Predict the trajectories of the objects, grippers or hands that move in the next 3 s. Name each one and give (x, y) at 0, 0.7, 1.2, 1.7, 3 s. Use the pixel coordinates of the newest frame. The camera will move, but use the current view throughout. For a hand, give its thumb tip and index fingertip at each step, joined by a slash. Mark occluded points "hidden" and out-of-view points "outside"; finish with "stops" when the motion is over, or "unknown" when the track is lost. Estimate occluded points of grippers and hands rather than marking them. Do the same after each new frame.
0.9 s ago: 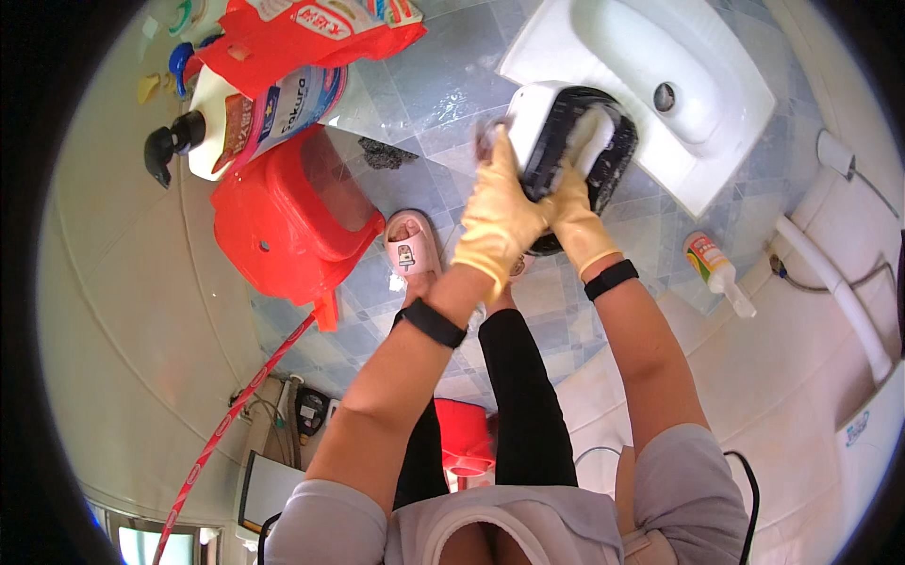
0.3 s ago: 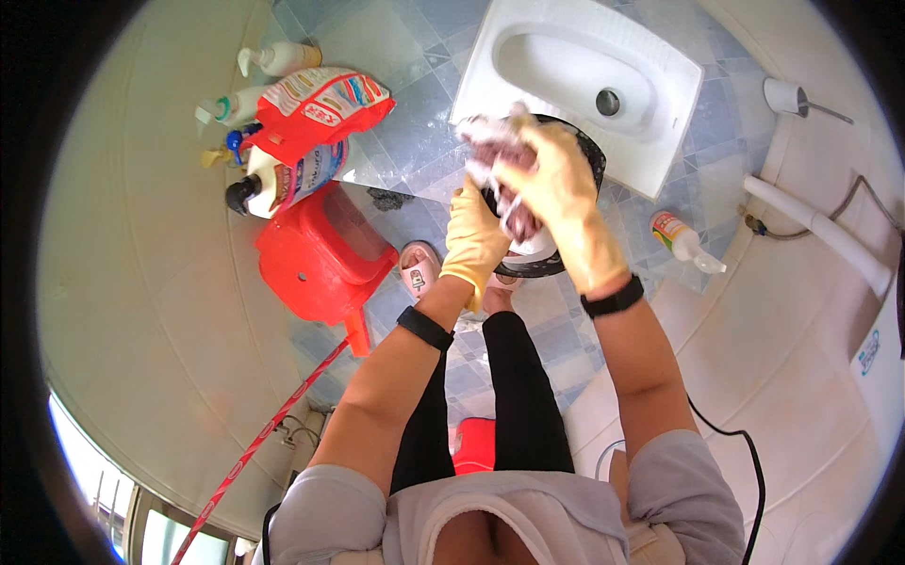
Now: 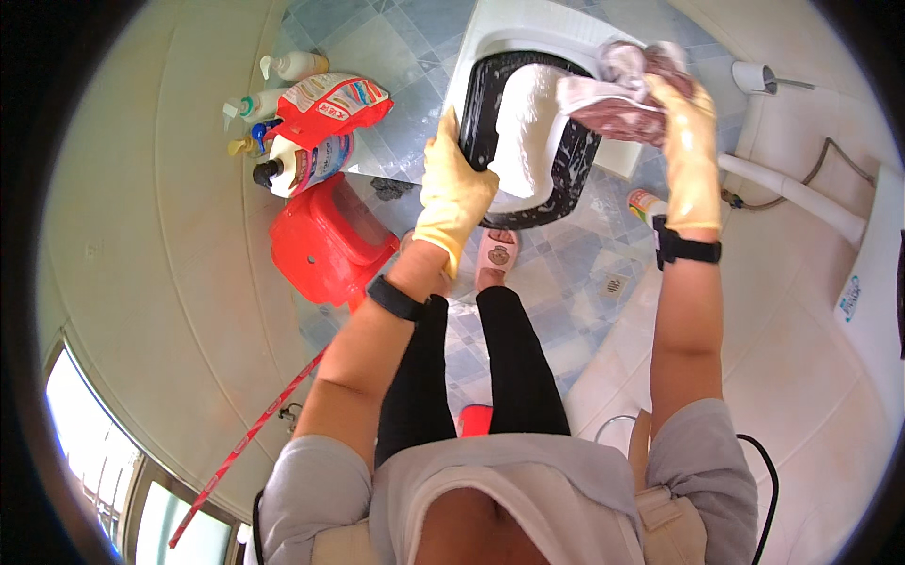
white trash bin with black rim: (526, 138) (498, 101) (491, 41) (478, 69) (461, 122)
brown and white cleaning cloth: (625, 93) (586, 159) (517, 163) (501, 174) (465, 140)
left hand: (477, 169)/(451, 117) (447, 133)/(424, 74) (436, 79)/(463, 80) (429, 103)/(432, 103) (434, 150)/(428, 146)
right hand: (653, 73)/(657, 65) (582, 143)/(591, 129) (530, 135)/(534, 121) (504, 167)/(504, 149) (803, 80)/(805, 74)

